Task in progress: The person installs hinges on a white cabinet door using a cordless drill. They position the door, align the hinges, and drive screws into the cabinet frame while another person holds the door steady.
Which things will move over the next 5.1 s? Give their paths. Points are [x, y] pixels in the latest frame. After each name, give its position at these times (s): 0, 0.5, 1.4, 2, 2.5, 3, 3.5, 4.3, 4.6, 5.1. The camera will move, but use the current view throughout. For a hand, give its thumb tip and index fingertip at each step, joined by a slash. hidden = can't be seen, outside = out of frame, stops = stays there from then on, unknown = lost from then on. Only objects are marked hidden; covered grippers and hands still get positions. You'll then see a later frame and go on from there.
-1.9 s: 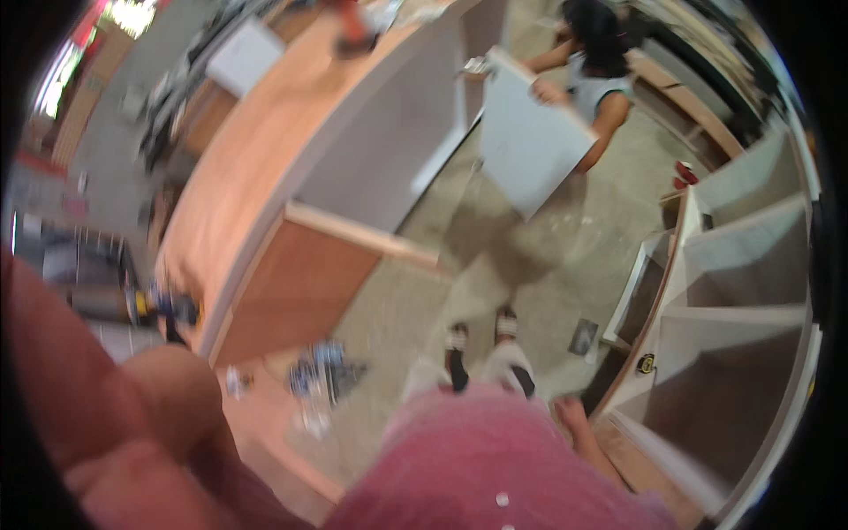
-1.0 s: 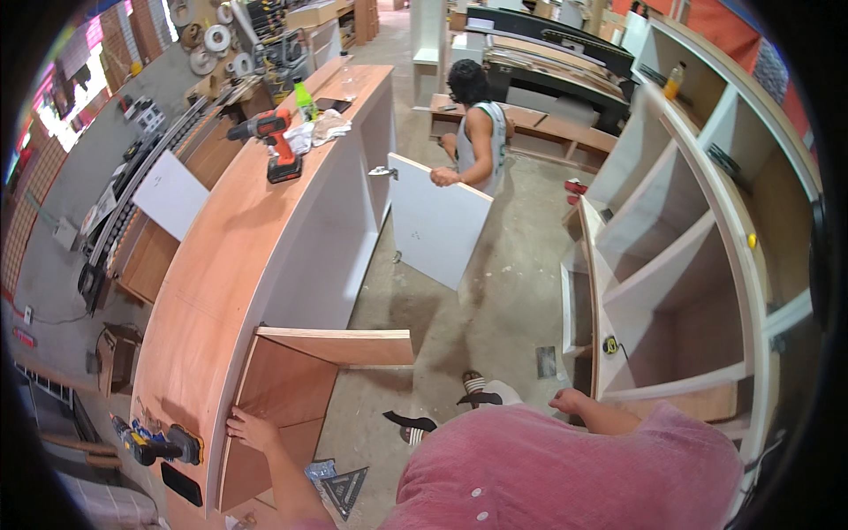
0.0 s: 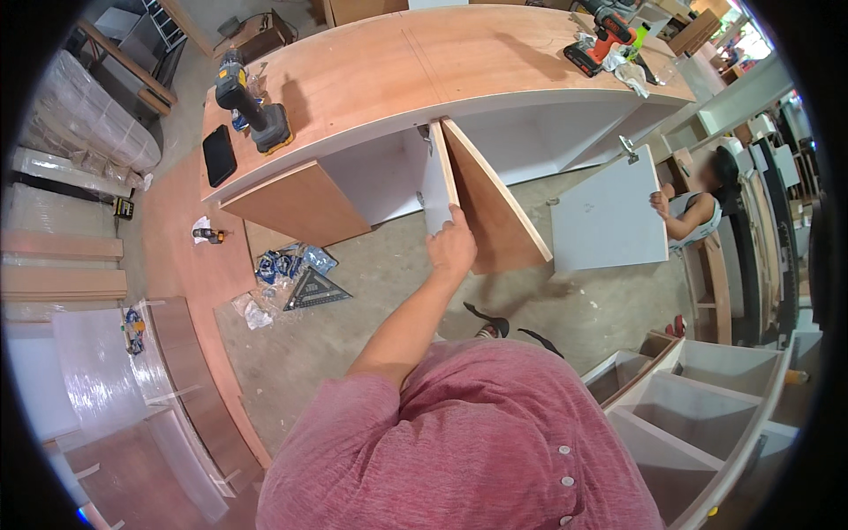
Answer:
yellow and black cordless drill: [249, 106] [249, 106] [249, 106] [249, 106] [249, 106] [249, 106] [249, 106] [247, 98] [306, 68] [402, 22]
wooden cabinet door with white inside: [496, 205] [496, 205] [496, 205] [492, 206] [465, 216] [454, 185] [459, 212] stops
wooden cabinet door with white inside: [440, 183] [402, 185] [408, 181] [407, 158] stops
left hand: [460, 234]/[446, 207] [336, 204]/[347, 177] [335, 168]/[310, 140] [519, 231]/[507, 217] [461, 253]/[466, 234] [485, 260]/[480, 237] [410, 239]/[373, 230] [251, 101]/[231, 108] [313, 69]/[292, 74] [403, 35]/[383, 31]
right hand: [560, 394]/[560, 394] [532, 395]/[532, 399] [552, 402]/[551, 405] [577, 391]/[572, 395] [560, 408]/[557, 413] [591, 345]/[589, 350] [601, 308]/[600, 310] [587, 303]/[587, 304] [587, 295]/[587, 295] [579, 352]/[579, 355]

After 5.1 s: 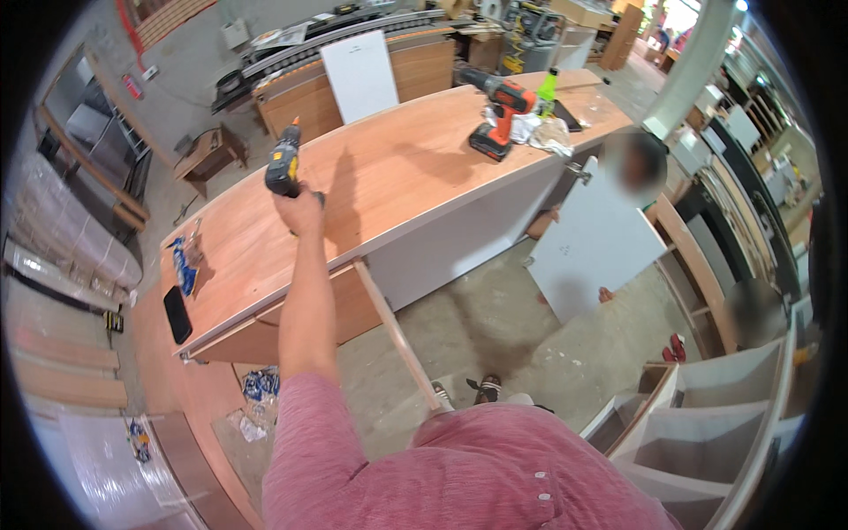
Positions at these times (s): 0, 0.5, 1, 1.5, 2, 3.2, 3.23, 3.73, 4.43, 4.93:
white rag: [525, 127] [525, 127] [525, 127] [520, 126] [498, 101] [491, 116] [489, 117] [502, 74] [479, 112] [479, 112]
left hand: [301, 182]/[284, 181] [295, 186]/[274, 184] [320, 278]/[287, 263] [344, 359]/[323, 345] [355, 410]/[339, 408] [358, 428]/[341, 430] [357, 429]/[339, 431] [371, 454]/[357, 459] [401, 470]/[389, 474] [400, 522]/[394, 525]
right hand: [555, 429]/[557, 429] [558, 433]/[562, 433] [561, 371]/[562, 370] [529, 135]/[529, 122] [506, 114]/[504, 108] [502, 119]/[503, 115] [500, 119]/[501, 115] [514, 63]/[511, 67] [542, 127]/[540, 126] [413, 240]/[407, 230]

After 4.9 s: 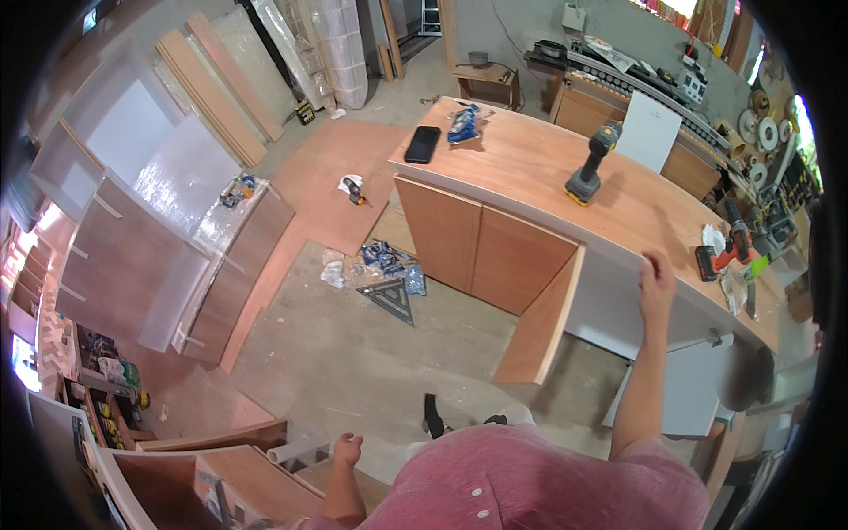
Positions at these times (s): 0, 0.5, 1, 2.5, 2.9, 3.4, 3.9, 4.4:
blue plastic hinge packet: [464, 125] [464, 125] [464, 125] [529, 142] stops
small clear bag of screws: hidden hidden hidden [461, 129] [461, 98] [450, 304] [500, 489] [577, 492]
left hand: [362, 438]/[352, 436] [363, 461]/[359, 463] [323, 370]/[318, 372] [457, 123]/[456, 122] [457, 92]/[456, 94] [461, 296]/[465, 298] [504, 486]/[505, 486] [574, 486]/[571, 487]
right hand: [643, 262]/[644, 254] [479, 175]/[484, 143] [480, 144]/[487, 138] [477, 171]/[496, 149] [441, 228]/[458, 208] [423, 386]/[440, 386] [496, 490]/[493, 491] [578, 496]/[576, 498]

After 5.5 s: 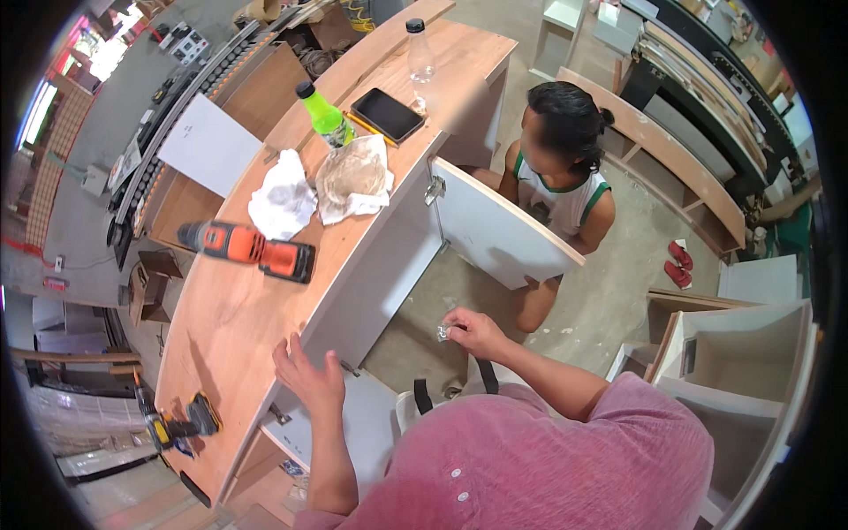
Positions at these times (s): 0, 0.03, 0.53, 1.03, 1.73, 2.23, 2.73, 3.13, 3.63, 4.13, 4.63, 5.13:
orange and black cordless drill: [249, 248] [249, 248] [249, 248] [249, 248] [249, 248] [249, 248] [249, 248] [249, 248] [249, 248] [249, 248] [249, 248] [268, 229]
yellow and black cordless drill: [178, 424] [178, 424] [178, 424] [178, 424] [178, 424] [178, 424] [171, 407] [149, 403] [147, 421] [234, 428] [167, 402] [156, 364]
small clear bag of screws: [445, 331] [442, 329] [409, 293] [388, 276] hidden hidden hidden hidden hidden hidden hidden hidden
left hand: [332, 356]/[297, 337] [330, 352]/[294, 331] [311, 339]/[287, 336] [305, 331]/[275, 328] [330, 357]/[310, 353] [293, 402]/[276, 402] [153, 417]/[158, 452] [137, 398]/[136, 405] [137, 418]/[140, 429] [228, 459]/[202, 457] [153, 402]/[143, 398] [133, 353]/[137, 358]
right hand: [452, 335]/[449, 328] [449, 329]/[445, 321] [411, 289]/[410, 289] [388, 271]/[387, 271] [415, 266]/[416, 267] [273, 337]/[268, 341] [325, 380]/[324, 362] [361, 342]/[362, 324] [381, 313]/[385, 304] [399, 305]/[402, 299] [357, 244]/[353, 218] [236, 239]/[241, 204]

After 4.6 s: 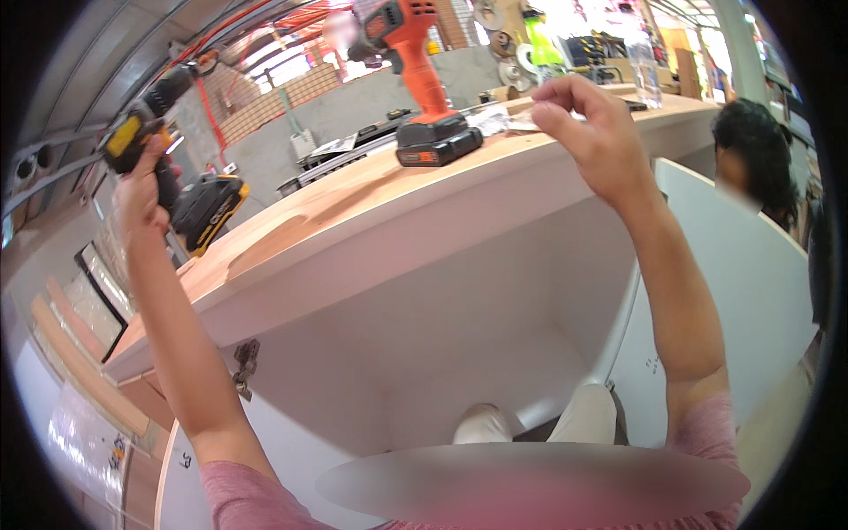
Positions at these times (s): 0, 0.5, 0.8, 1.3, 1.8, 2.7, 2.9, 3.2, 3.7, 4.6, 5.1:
orange and black cordless drill: [421, 77] [429, 88] [432, 103] [657, 144] [655, 380] [526, 365] stops
yellow and black cordless drill: [166, 170] [203, 195] [200, 194] [208, 202] [208, 202] hidden hidden hidden hidden hidden hidden
small clear bag of screws: hidden hidden hidden hidden hidden [626, 386] [627, 381] [629, 376] [616, 359] [610, 361] [596, 366]
left hand: [160, 134]/[161, 145] [201, 155]/[198, 172] [205, 159]/[203, 171] [229, 284]/[219, 251] [628, 387]/[625, 351] [547, 366]/[537, 362] [546, 376]/[536, 371] [542, 386]/[534, 375] [604, 368]/[607, 374] [600, 377]/[600, 382] [578, 370]/[581, 374]
right hand: [535, 110]/[540, 96] [388, 80]/[415, 84] [401, 71]/[416, 82] [686, 72]/[670, 65] [641, 406]/[653, 386] [623, 403]/[628, 397] [628, 398]/[631, 394] [630, 394]/[632, 395] [616, 376]/[617, 380] [600, 383]/[604, 383] [595, 377]/[591, 381]

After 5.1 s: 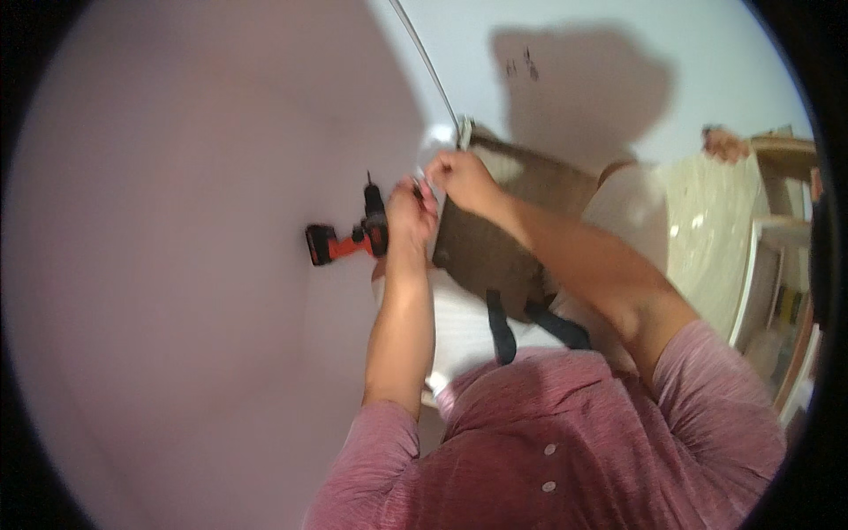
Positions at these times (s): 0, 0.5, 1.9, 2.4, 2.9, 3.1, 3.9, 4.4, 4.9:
orange and black cordless drill: [355, 236] [355, 236] [355, 236] [360, 234] [341, 236] [370, 263] [379, 298] [350, 320] [475, 351]
small clear bag of screws: [421, 183] [413, 173] [405, 159] [398, 167] stops
left hand: [402, 178]/[411, 179] [402, 182]/[397, 180] [403, 167]/[401, 169] [394, 210]/[369, 205] [341, 212]/[332, 203] [382, 254]/[377, 224] [399, 266]/[395, 235] [376, 258]/[380, 226] [493, 246]/[457, 196]
right hand: [432, 172]/[433, 179] [415, 172]/[415, 174] [425, 166]/[419, 159] [428, 156]/[425, 161] [369, 137]/[367, 149] [341, 140]/[341, 155] [350, 144]/[358, 155] [304, 132]/[302, 151] [360, 135]/[365, 153]

